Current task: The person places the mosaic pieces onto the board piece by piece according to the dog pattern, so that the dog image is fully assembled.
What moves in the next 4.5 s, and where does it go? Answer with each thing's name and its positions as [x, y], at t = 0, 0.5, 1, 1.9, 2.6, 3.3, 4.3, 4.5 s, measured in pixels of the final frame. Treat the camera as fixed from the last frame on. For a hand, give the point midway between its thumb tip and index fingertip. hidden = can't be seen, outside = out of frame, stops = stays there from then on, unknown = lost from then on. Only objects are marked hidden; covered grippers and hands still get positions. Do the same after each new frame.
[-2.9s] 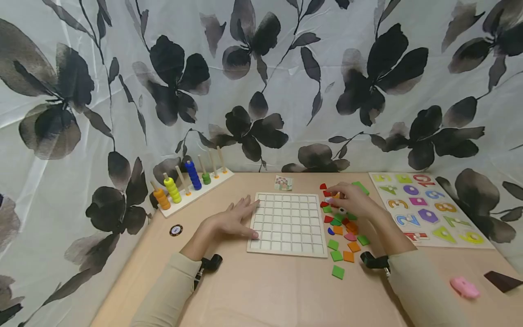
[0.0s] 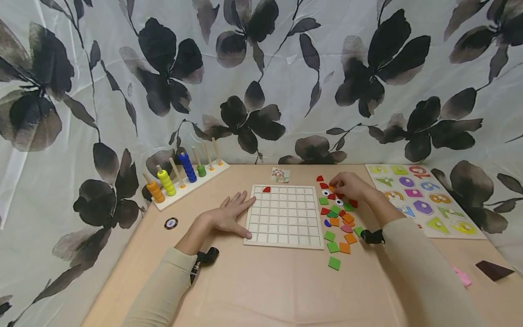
orange square tile: [333, 189] [331, 184] [285, 181] [273, 191] stops
red quarter-circle tile: [320, 179] [320, 179] [320, 179] [320, 179] [319, 179] [319, 178] [299, 174] [287, 180]
right hand: [331, 188] [328, 182] [284, 179] [271, 190] [302, 168] [319, 178] [297, 172] [285, 179]

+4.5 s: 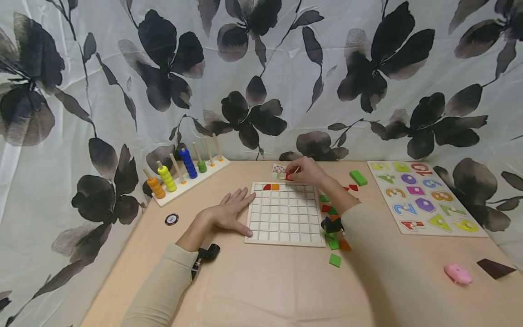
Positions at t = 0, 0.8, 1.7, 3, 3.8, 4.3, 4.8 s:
red quarter-circle tile: [288, 177] [283, 188] stops
red quarter-circle tile: [354, 187] [354, 187] hidden [312, 180] [258, 192] stops
right hand: [286, 176] [280, 187] [343, 179] [312, 178] [256, 191] [256, 194] [288, 182]

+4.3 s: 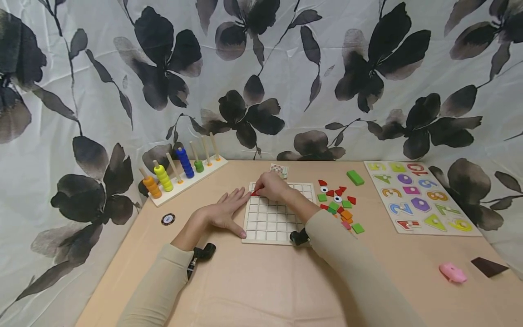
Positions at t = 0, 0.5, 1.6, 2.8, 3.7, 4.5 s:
white eye tile: [324, 189] hidden [325, 190] [280, 182] [262, 192] [263, 193]
right hand: [254, 193] [286, 181] [322, 189] [279, 181] [260, 192] [301, 180]

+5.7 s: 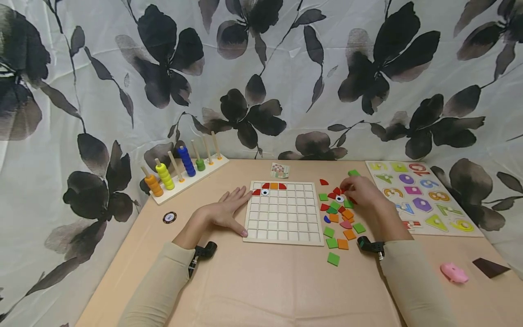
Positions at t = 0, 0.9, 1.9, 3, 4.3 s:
red triangle tile: [342, 189] [286, 185] [274, 194] stops
white eye tile: [340, 198] [340, 198] [340, 198] [340, 198] [314, 188]
right hand: [342, 191] [285, 187] [271, 195] [327, 182] [312, 186]

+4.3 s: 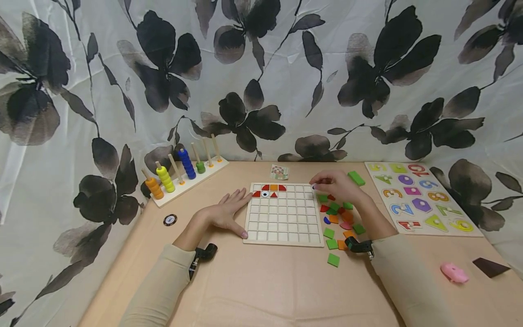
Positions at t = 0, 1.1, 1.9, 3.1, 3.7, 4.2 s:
white eye tile: [313, 187] [282, 194] stops
red quarter-circle tile: [335, 191] [335, 191] hidden [330, 185] [299, 185] [290, 194]
right hand: [311, 185] [279, 194] [312, 176] [328, 183] [298, 184] [288, 193]

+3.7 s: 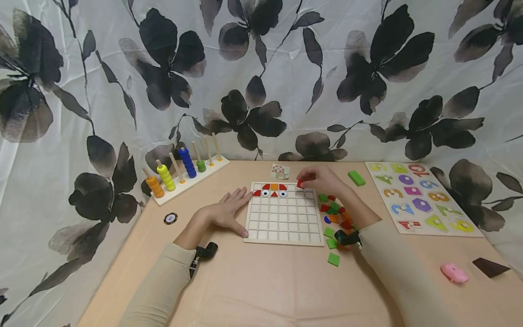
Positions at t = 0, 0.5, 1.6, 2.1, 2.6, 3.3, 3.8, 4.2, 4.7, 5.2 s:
red quarter-circle tile: [300, 184] [291, 193] stops
green square tile: [348, 205] [348, 205] [348, 205] [348, 205] [347, 205] [281, 191] [257, 200] stops
right hand: [298, 183] [288, 192] [320, 182] [347, 201] [347, 206] [281, 189] [256, 197] [254, 198] [254, 200] [290, 191]

